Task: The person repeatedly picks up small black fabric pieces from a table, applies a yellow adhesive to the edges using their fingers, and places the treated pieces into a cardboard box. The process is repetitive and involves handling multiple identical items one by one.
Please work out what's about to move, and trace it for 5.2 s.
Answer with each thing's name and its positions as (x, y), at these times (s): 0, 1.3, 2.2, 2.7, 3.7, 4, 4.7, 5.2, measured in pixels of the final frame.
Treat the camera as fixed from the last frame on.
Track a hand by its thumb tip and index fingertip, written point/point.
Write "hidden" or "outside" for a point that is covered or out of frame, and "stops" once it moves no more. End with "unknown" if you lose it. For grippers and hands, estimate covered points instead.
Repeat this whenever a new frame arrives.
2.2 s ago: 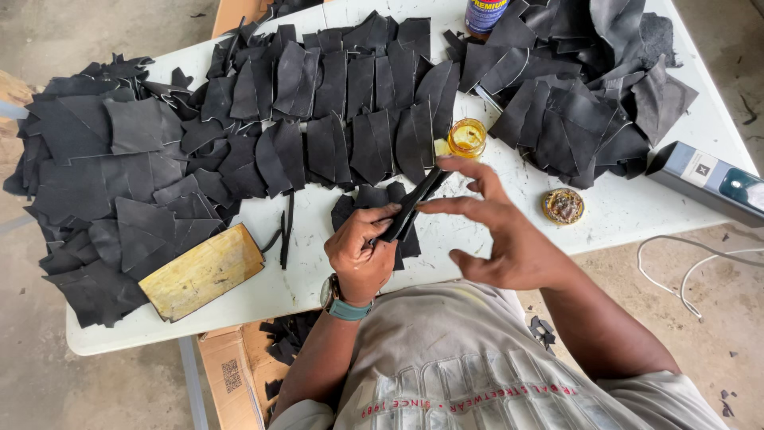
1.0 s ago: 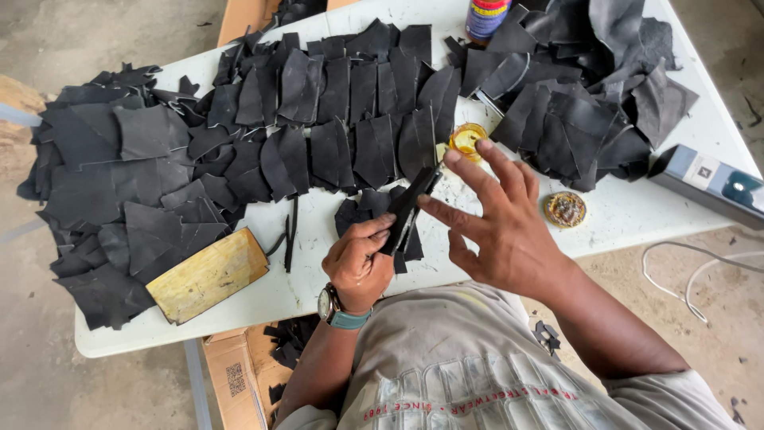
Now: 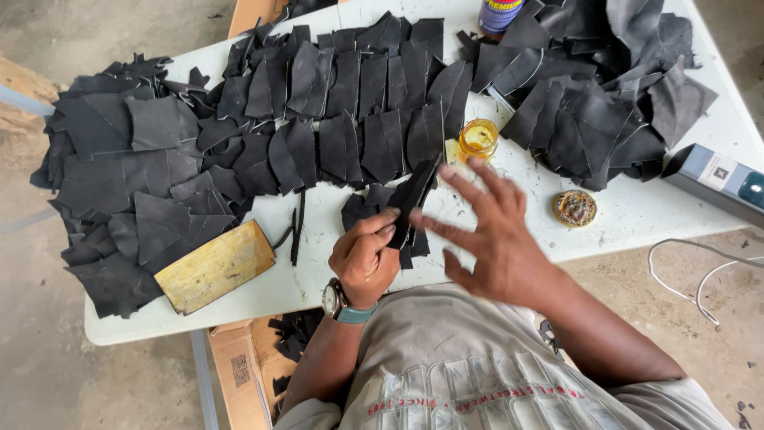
bunch of black fabric pieces: (413, 201) (413, 216) (406, 213) (412, 212) (412, 213) (410, 213) (405, 207) (399, 202)
left hand: (386, 222)/(382, 236) (387, 232)/(380, 235) (381, 227)/(377, 229) (384, 225)/(380, 236) (384, 224)/(377, 237) (385, 221)/(374, 232) (386, 222)/(371, 226) (382, 218)/(368, 223)
right hand: (449, 254)/(418, 220) (500, 170)/(489, 135) (509, 167)/(504, 97) (492, 228)/(466, 182) (461, 256)/(430, 225) (473, 233)/(453, 209) (486, 156)/(479, 145) (501, 181)/(486, 131)

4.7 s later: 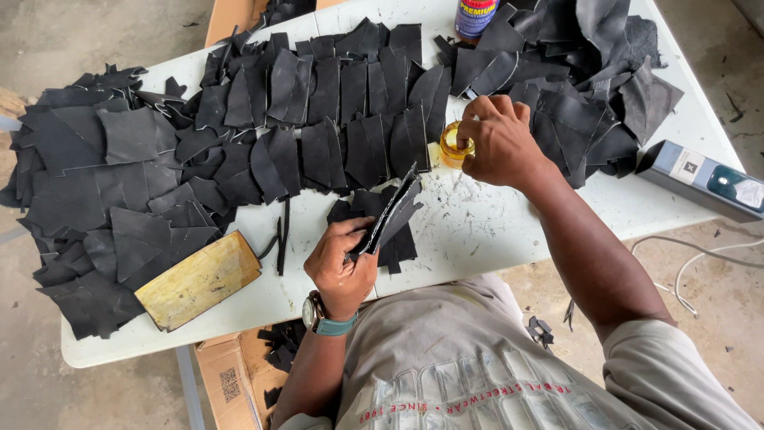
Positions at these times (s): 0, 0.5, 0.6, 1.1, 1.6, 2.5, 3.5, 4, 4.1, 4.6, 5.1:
bunch of black fabric pieces: (393, 215) (387, 210) (386, 209) (388, 211) (401, 214) (405, 220) stops
left hand: (374, 230)/(360, 236) (370, 227)/(357, 232) (370, 226)/(355, 233) (375, 228)/(359, 233) (382, 228)/(370, 237) (381, 231)/(371, 248) (379, 231)/(370, 244) (376, 234)/(370, 251) stops
right hand: (471, 162)/(464, 150) (487, 187)/(471, 138) (490, 192)/(464, 145) (491, 204)/(457, 163) (443, 254)/(421, 208) (456, 249)/(418, 219) (428, 285)/(399, 253) (451, 242)/(416, 215) (461, 221)/(429, 191) (476, 203)/(454, 163) (456, 225)/(437, 190)

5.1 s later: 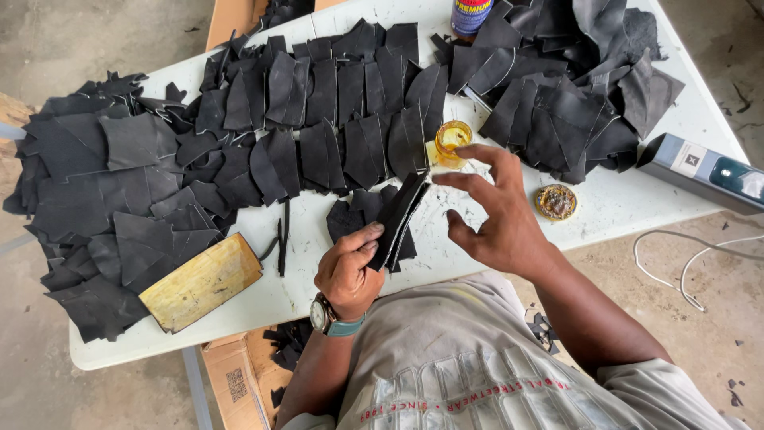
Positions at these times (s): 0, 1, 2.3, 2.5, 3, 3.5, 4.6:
bunch of black fabric pieces: (400, 220) (374, 227) (239, 267) (274, 276) (288, 271) (266, 278) (324, 262)
left hand: (371, 233)/(366, 253) (380, 229)/(374, 234) (267, 220)/(266, 213) (312, 242)/(314, 227) (346, 222)/(341, 204) (342, 224)/(327, 204) (329, 218)/(310, 202)
right hand: (452, 222)/(431, 187) (432, 269)/(398, 253) (462, 237)/(466, 187) (458, 234)/(465, 183) (458, 237)/(463, 187) (454, 240)/(456, 190) (571, 134)/(621, 64)

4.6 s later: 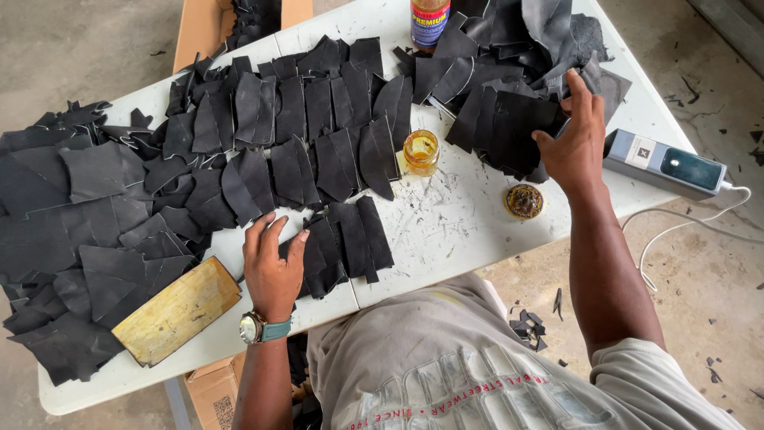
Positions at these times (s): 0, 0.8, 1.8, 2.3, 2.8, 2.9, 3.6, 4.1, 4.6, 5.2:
bunch of black fabric pieces: (525, 131) (439, 237) (405, 254) (398, 252) (387, 235) (387, 233) (389, 241) (386, 240) (391, 239) (374, 238)
left hand: (305, 235)/(285, 220) (438, 244)/(425, 217) (396, 251)/(338, 179) (392, 246)/(338, 184) (377, 232)/(345, 227) (378, 234)/(348, 228) (348, 245)/(345, 230) (346, 244)/(338, 236) (381, 243)/(365, 241) (362, 255)/(351, 266)
right hand: (536, 137)/(574, 69) (452, 239)/(437, 142) (447, 220)/(440, 150) (438, 213)/(435, 158) (435, 219)/(435, 150) (420, 216)/(428, 156) (427, 209)/(431, 159) (426, 213)/(426, 164) (423, 218)/(426, 172) (435, 176)/(425, 147)

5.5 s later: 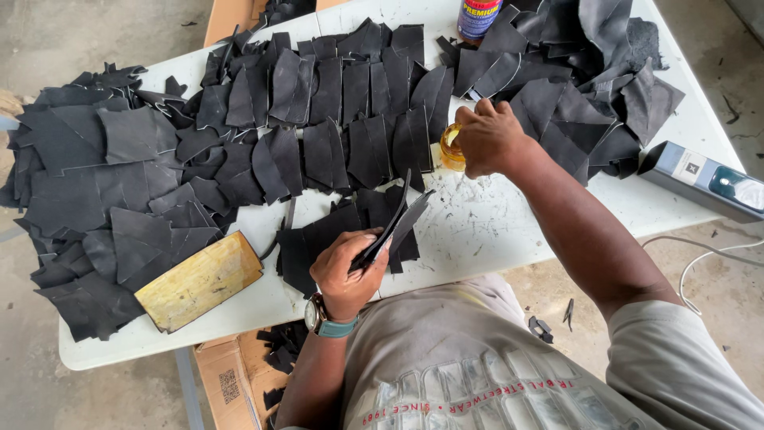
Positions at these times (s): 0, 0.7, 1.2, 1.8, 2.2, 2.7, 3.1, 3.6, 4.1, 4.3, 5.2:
bunch of black fabric pieces: (393, 227) (406, 217) (404, 216) (391, 216) (389, 214) (404, 212) (408, 213) (404, 212) (387, 215) (383, 215) (399, 213)
left hand: (386, 238)/(371, 237) (375, 243)/(384, 238) (372, 241)/(379, 236) (373, 233)/(363, 245) (382, 233)/(366, 244) (392, 229)/(378, 242) (392, 229)/(379, 242) (388, 227)/(377, 240) (375, 229)/(358, 235) (372, 229)/(357, 233) (387, 231)/(370, 240)
right hand: (471, 180)/(460, 155) (474, 231)/(446, 181) (456, 239)/(429, 203) (480, 175)/(470, 145) (483, 169)/(454, 149) (470, 244)/(445, 192) (457, 251)/(433, 206) (441, 259)/(413, 229) (472, 175)/(465, 141) (468, 161)/(461, 143) (426, 301)/(397, 227)

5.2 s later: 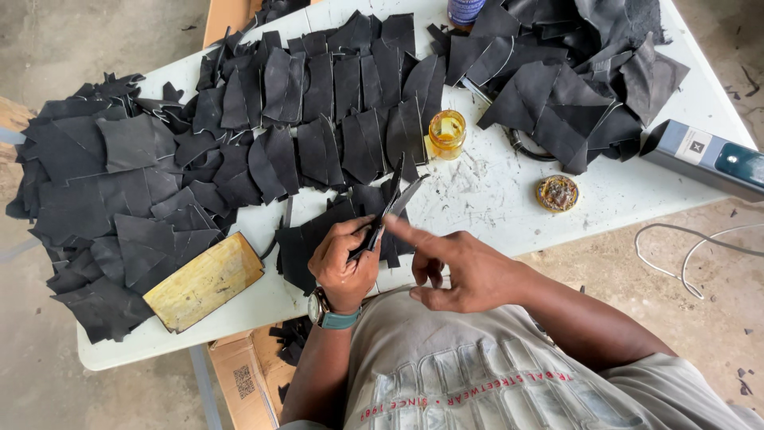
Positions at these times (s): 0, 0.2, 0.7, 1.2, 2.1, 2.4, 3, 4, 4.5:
bunch of black fabric pieces: (388, 209) (388, 211) (389, 209) (392, 214) (390, 215) (391, 214) (392, 213) (395, 218) (362, 226)
left hand: (378, 227)/(361, 237) (375, 229)/(362, 239) (373, 234)/(361, 241) (382, 230)/(360, 244) (374, 235)/(362, 243) (367, 240)/(362, 242) (363, 238)/(359, 252) (368, 238)/(363, 258) (356, 233)/(339, 243)
right hand: (419, 295)/(387, 223) (422, 286)/(387, 220) (417, 285)/(384, 232) (415, 282)/(384, 244) (410, 277)/(384, 250) (411, 281)/(384, 248) (439, 231)/(426, 194) (445, 215)/(425, 169) (436, 243)/(421, 197)

